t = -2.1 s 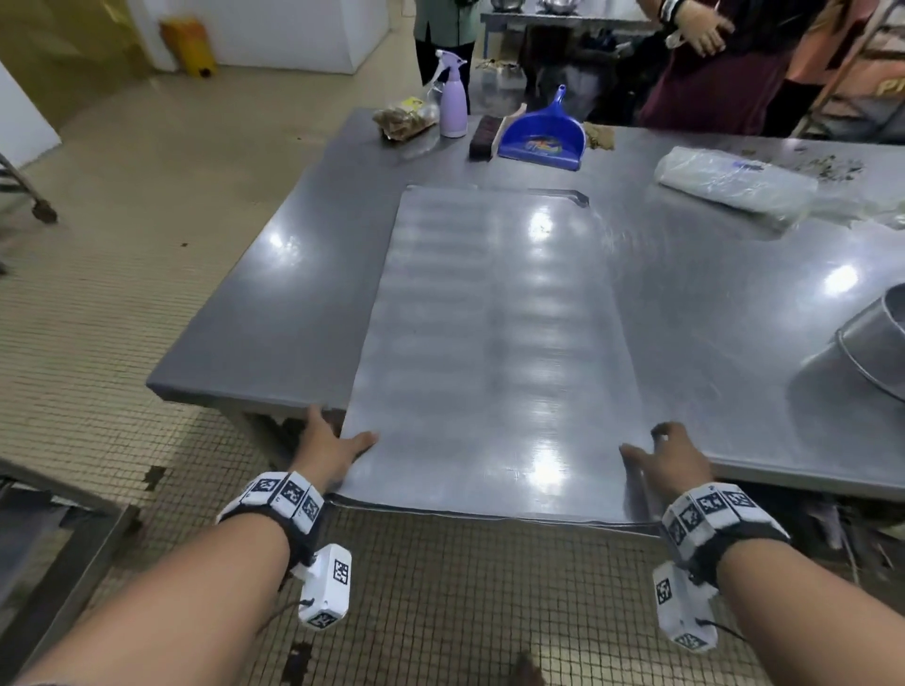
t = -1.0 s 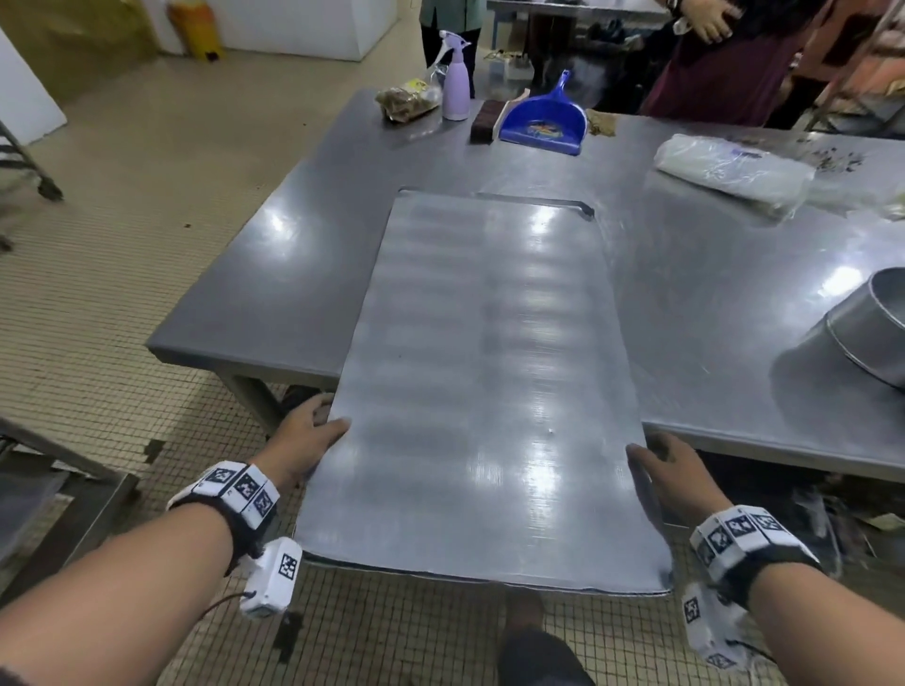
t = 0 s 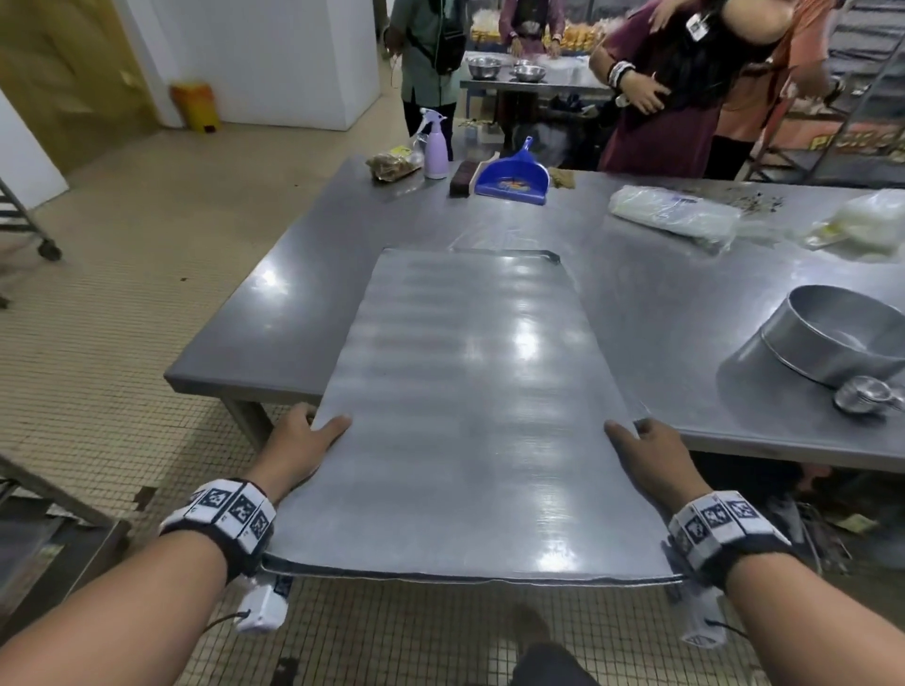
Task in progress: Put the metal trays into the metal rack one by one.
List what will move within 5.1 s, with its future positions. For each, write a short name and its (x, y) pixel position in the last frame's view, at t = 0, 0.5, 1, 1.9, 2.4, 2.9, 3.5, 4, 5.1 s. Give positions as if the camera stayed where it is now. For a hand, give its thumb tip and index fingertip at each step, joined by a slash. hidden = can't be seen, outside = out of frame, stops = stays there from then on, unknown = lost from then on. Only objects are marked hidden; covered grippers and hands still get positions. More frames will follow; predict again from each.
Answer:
flat metal baking tray: (471, 385) (469, 330) (320, 334) outside outside outside outside outside outside
left hand: (350, 413)/(330, 422) (358, 390)/(338, 398) (199, 484)/(170, 521) outside outside outside outside outside outside
right hand: (607, 422)/(616, 440) (577, 341)/(594, 351) (434, 295)/(453, 301) (112, 419)/(177, 401) (8, 431)/(84, 421) outside outside outside outside

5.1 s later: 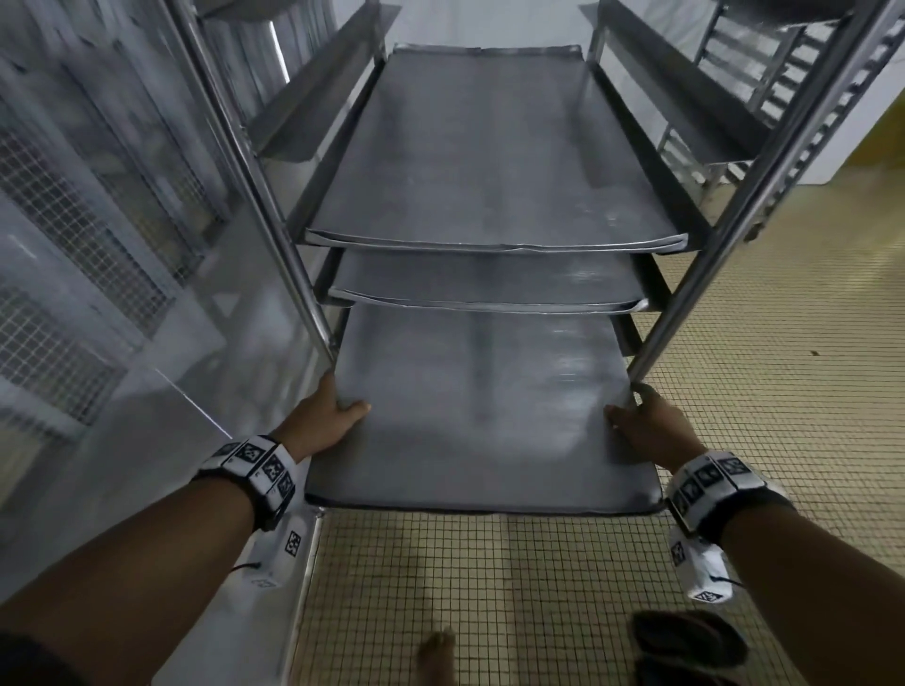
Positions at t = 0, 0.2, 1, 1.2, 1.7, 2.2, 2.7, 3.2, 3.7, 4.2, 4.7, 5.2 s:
flat metal baking tray: (484, 371) (488, 376) (489, 381) (486, 361) (479, 336) (478, 334) stops
tall steel tray rack with wide rails: (489, 191) (489, 191) (489, 191) (489, 191) (489, 191) (489, 191) (486, 139) (493, 92) (502, 31) (497, 22) outside outside
left hand: (368, 401)/(345, 371) (397, 447)/(375, 399) (410, 492)/(408, 466) (414, 447)/(409, 429) (417, 369)/(412, 360) (417, 354)/(415, 342) (310, 307)/(306, 323) outside outside outside outside outside
right hand: (609, 406)/(628, 392) (583, 446)/(595, 414) (572, 504)/(555, 466) (560, 450)/(547, 424) (542, 368)/(534, 355) (540, 358)/(532, 342) (659, 295)/(658, 332) outside outside outside outside outside

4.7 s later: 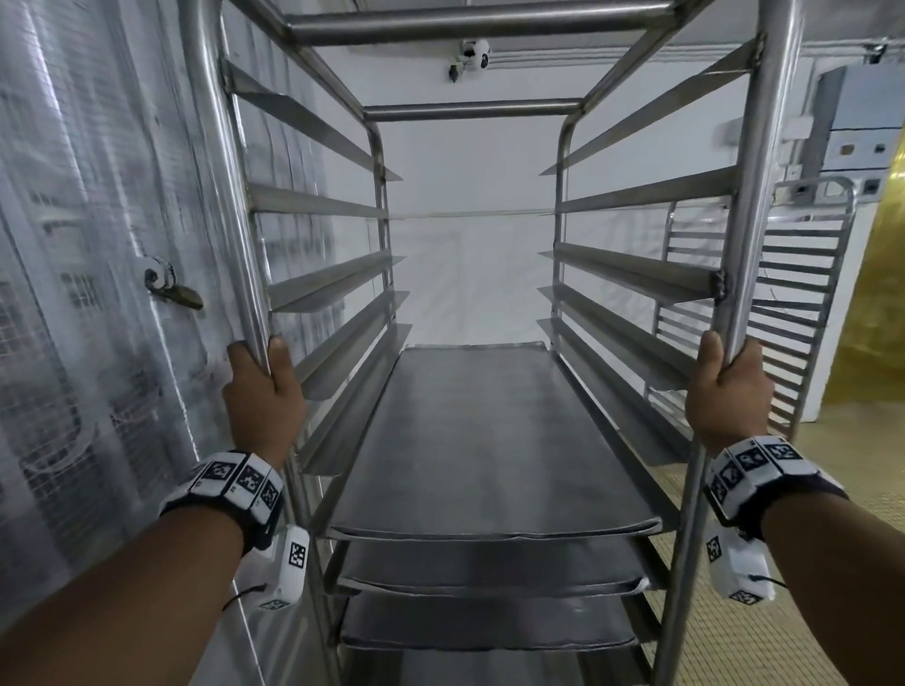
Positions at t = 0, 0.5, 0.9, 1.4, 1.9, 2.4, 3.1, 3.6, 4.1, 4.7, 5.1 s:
tall steel tray rack with wide rails: (481, 414) (478, 380) (476, 357) (482, 337) (500, 325) (522, 319) (520, 309) (526, 303) (543, 300) (530, 295) (519, 288)
left hand: (272, 337)/(261, 354) (317, 312)/(301, 326) (343, 296)/(332, 312) (373, 281)/(365, 291) (409, 274)/(399, 286) (442, 272)/(430, 283) (446, 266)/(438, 276) (456, 262)/(450, 273) (486, 261)/(477, 271) (475, 257)/(466, 266) (465, 255)/(459, 262)
right hand: (716, 333)/(723, 361) (654, 306)/(663, 328) (619, 290)/(628, 308) (602, 281)/(610, 295) (617, 274)/(625, 287) (631, 265)/(637, 280) (614, 265)/(621, 275) (615, 261)/(621, 272) (632, 256)/(637, 266) (610, 255)/(615, 264) (590, 254)/(597, 260)

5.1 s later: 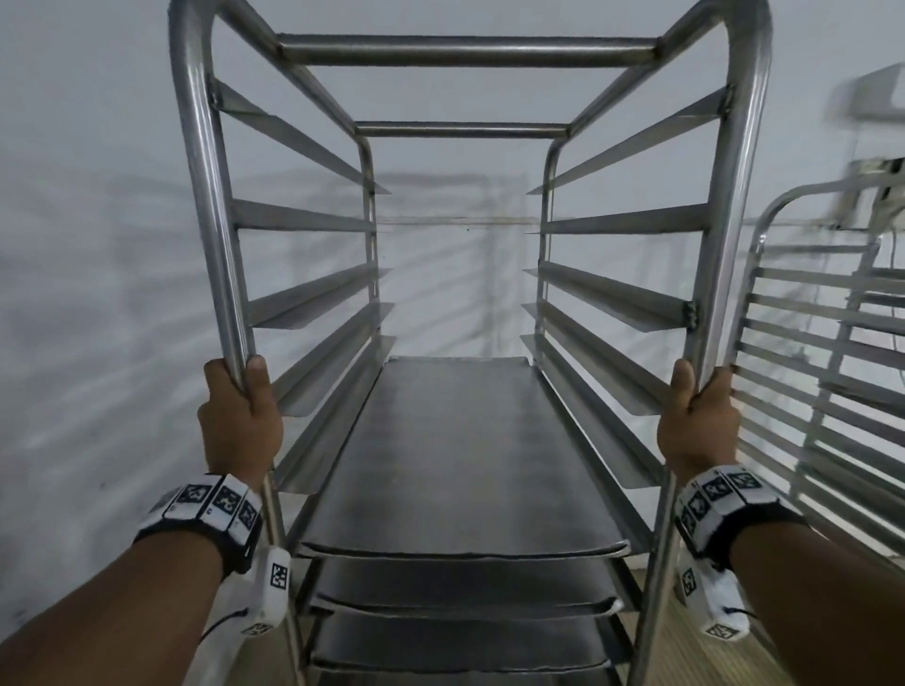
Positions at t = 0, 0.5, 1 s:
tall steel tray rack with wide rails: (461, 427) (471, 392) (492, 380)
left hand: (251, 359)/(243, 378) (302, 334)/(291, 354) (333, 326)/(320, 345)
right hand: (692, 367)/(707, 381) (656, 339)/(663, 359) (657, 330)/(663, 349)

